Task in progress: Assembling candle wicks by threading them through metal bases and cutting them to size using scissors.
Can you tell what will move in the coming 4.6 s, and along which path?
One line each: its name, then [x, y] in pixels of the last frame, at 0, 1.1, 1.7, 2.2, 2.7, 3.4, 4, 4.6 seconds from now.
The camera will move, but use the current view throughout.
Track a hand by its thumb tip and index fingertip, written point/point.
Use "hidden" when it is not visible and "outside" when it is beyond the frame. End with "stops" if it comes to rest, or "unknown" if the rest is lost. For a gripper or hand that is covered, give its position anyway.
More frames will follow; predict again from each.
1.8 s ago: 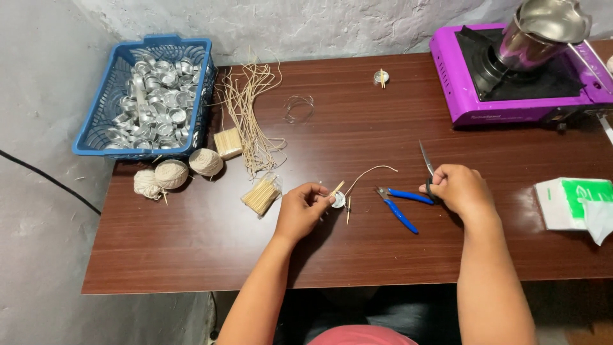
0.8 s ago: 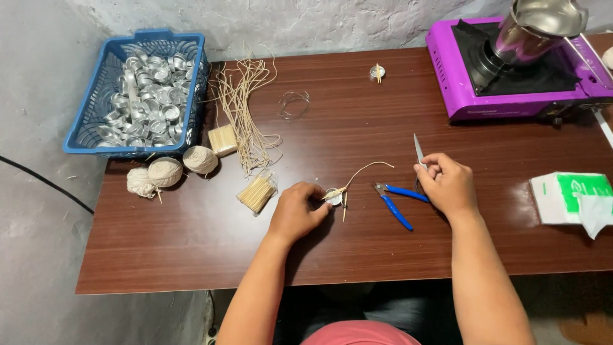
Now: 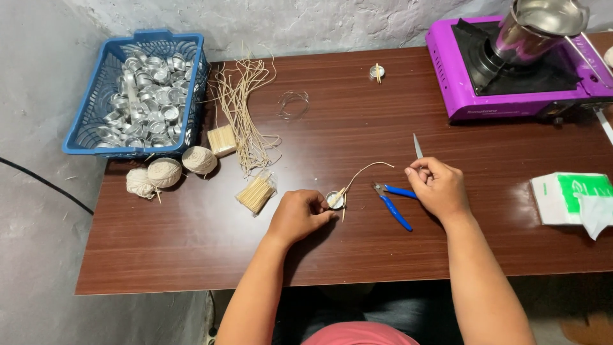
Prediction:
toothpick pair clamping a short wick: [337, 197] [329, 193] [328, 193] [329, 192] [329, 192] [330, 193] [350, 152] [354, 83]
small aluminium tealight cup: [334, 200] [328, 196] [327, 195] [328, 195] [328, 195] [330, 195] [350, 153] [354, 85]
left hand: [332, 215]/[326, 209] [330, 207]/[323, 187] [329, 211]/[315, 195] [329, 208]/[318, 192] [330, 207]/[318, 191] [327, 212]/[319, 195] [324, 208]/[319, 186] [325, 208]/[320, 188]
right hand: [411, 172]/[413, 170] [367, 192]/[366, 186] [341, 177]/[336, 170] [336, 180]/[335, 178] [340, 178]/[336, 175] [334, 207]/[333, 170] [354, 164]/[355, 128] [356, 95]/[360, 69]

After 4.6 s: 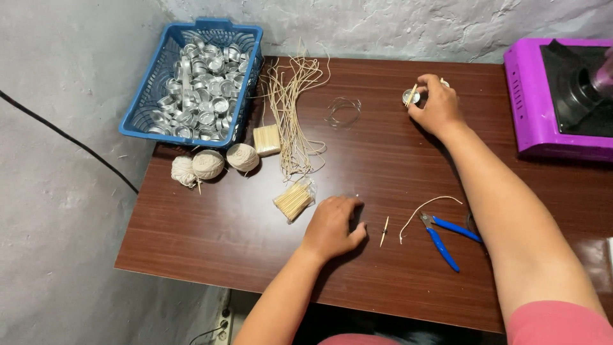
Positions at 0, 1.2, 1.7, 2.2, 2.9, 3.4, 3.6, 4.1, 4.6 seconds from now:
toothpick pair clamping a short wick: [411, 95] [416, 93] [417, 91] [417, 90] [418, 87] stops
small aluminium tealight cup: [411, 97] [416, 94] [418, 92] [418, 91] [419, 89] stops
right hand: [411, 108]/[421, 81] [408, 100]/[436, 91] [409, 100]/[434, 92] [403, 112]/[409, 108] [401, 112]/[412, 101] [402, 111]/[413, 99] [401, 112]/[413, 99] [401, 111]/[414, 98] [364, 222]/[359, 209]

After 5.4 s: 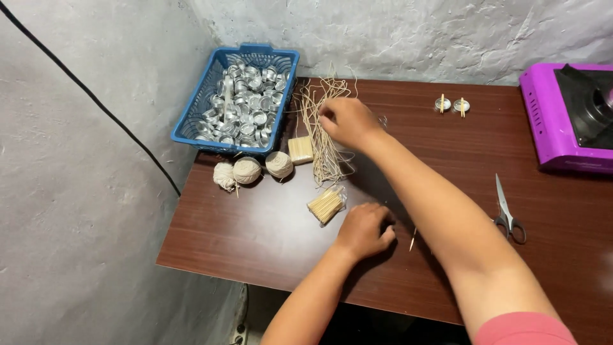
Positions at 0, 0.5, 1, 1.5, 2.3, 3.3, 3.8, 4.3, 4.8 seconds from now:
length of cream wick string: [455, 218] [455, 218] [455, 218] [455, 218] [455, 218] [462, 219] [454, 215] [463, 220] [462, 287]
left hand: [391, 230]/[389, 222] [248, 106]/[241, 103] [250, 102]/[246, 114] [388, 230]/[388, 229] [326, 171]/[324, 166] [419, 230]/[418, 230] [426, 214]/[426, 206] [435, 253]/[436, 243] [447, 316]/[448, 319]
right hand: [322, 121]/[321, 117] [407, 301]/[406, 294] [408, 292]/[408, 287] [409, 291]/[409, 287] [413, 295]/[413, 292] [415, 293]/[415, 294] [415, 294]/[416, 294] [449, 252]/[436, 232] [488, 213]/[481, 242]

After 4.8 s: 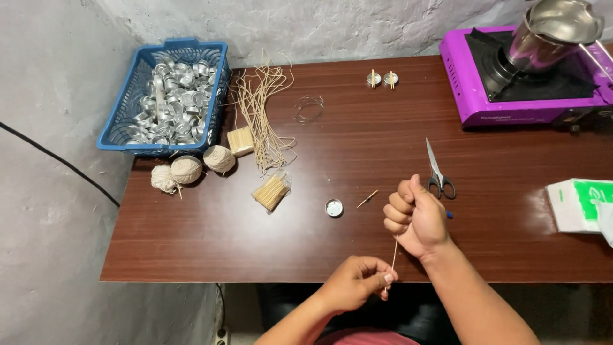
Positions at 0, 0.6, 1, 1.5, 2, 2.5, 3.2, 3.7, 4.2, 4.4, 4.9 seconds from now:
length of cream wick string: [396, 245] [416, 222] hidden hidden hidden hidden hidden hidden hidden hidden hidden
open plastic bag of toothpicks: [271, 191] [271, 191] [271, 191] [273, 190] [288, 187] [297, 199] [297, 201] [298, 201] [280, 194] [264, 197] [253, 196]
pair of plain toothpicks: hidden hidden hidden hidden hidden hidden hidden hidden [331, 171] [338, 164] [323, 180]
left hand: [393, 276]/[395, 279] [374, 280]/[372, 286] [364, 244]/[373, 242] [289, 199]/[260, 177] [294, 196]/[287, 181] [304, 210]/[289, 184] [305, 210]/[294, 189] [305, 211]/[294, 190] [289, 202]/[275, 183] [273, 205]/[261, 184] [287, 199]/[271, 179]
right hand: [415, 173]/[412, 202] [457, 143]/[456, 172] [387, 190]/[382, 216] [419, 148]/[417, 165] [347, 182]/[346, 177] [315, 192]/[315, 190] [313, 196]/[312, 193] [316, 194]/[316, 192] [346, 168]/[344, 168] [350, 166]/[345, 169] [334, 177]/[334, 174]

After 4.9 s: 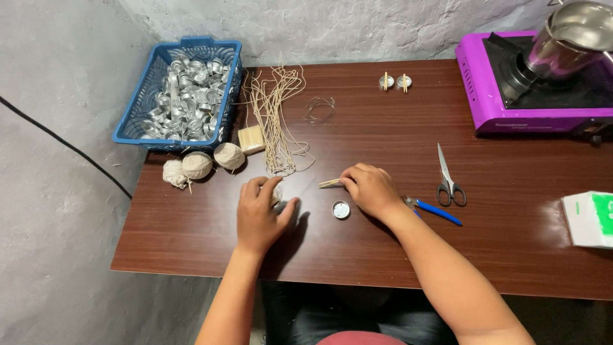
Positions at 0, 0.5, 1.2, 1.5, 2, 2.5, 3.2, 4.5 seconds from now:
length of cream wick string: hidden [335, 197] [340, 171] [343, 158] [329, 162] [337, 174] [354, 168] [337, 186]
pair of plain toothpicks: [332, 182] [354, 171] [354, 161] [355, 164] [370, 161] [354, 171] [370, 174] [361, 169]
left hand: [295, 199]/[280, 179] [316, 188]/[311, 177] [341, 172]/[343, 174] [352, 176]/[355, 179] [329, 146]/[339, 148] [317, 158]/[340, 154] [343, 181]/[353, 165] [349, 174]/[353, 169]
right hand: [343, 180]/[344, 177] [363, 170]/[358, 165] [360, 167]/[356, 168] [359, 169]/[357, 161] [371, 158]/[366, 158] [357, 172]/[347, 174] [359, 167]/[354, 170] [356, 174]/[349, 179]

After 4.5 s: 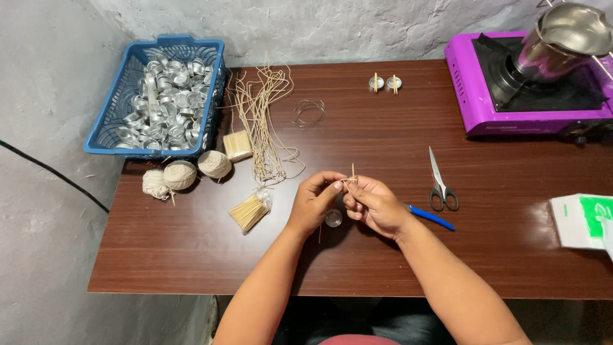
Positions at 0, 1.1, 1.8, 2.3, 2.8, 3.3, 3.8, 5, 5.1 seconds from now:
length of cream wick string: [329, 195] [327, 202] [323, 226] [321, 228] [320, 229] [323, 230] [327, 231] stops
pair of plain toothpicks: [353, 176] [348, 189] [342, 183] [343, 179] [344, 183] [342, 183] [340, 185] [343, 192] [346, 195]
left hand: [341, 182]/[345, 177] [350, 188]/[355, 184] [339, 179]/[345, 184] [344, 181]/[347, 183] [347, 185]/[350, 187] [346, 187]/[347, 189] [346, 189]/[345, 190] [347, 191]/[348, 194] [348, 194]/[349, 197]
right hand: [348, 182]/[341, 188] [349, 190]/[346, 209] [346, 189]/[341, 205] [350, 184]/[346, 193] [351, 188]/[350, 199] [348, 190]/[347, 203] [346, 193]/[344, 205] [356, 185]/[347, 184] [360, 180]/[347, 173]

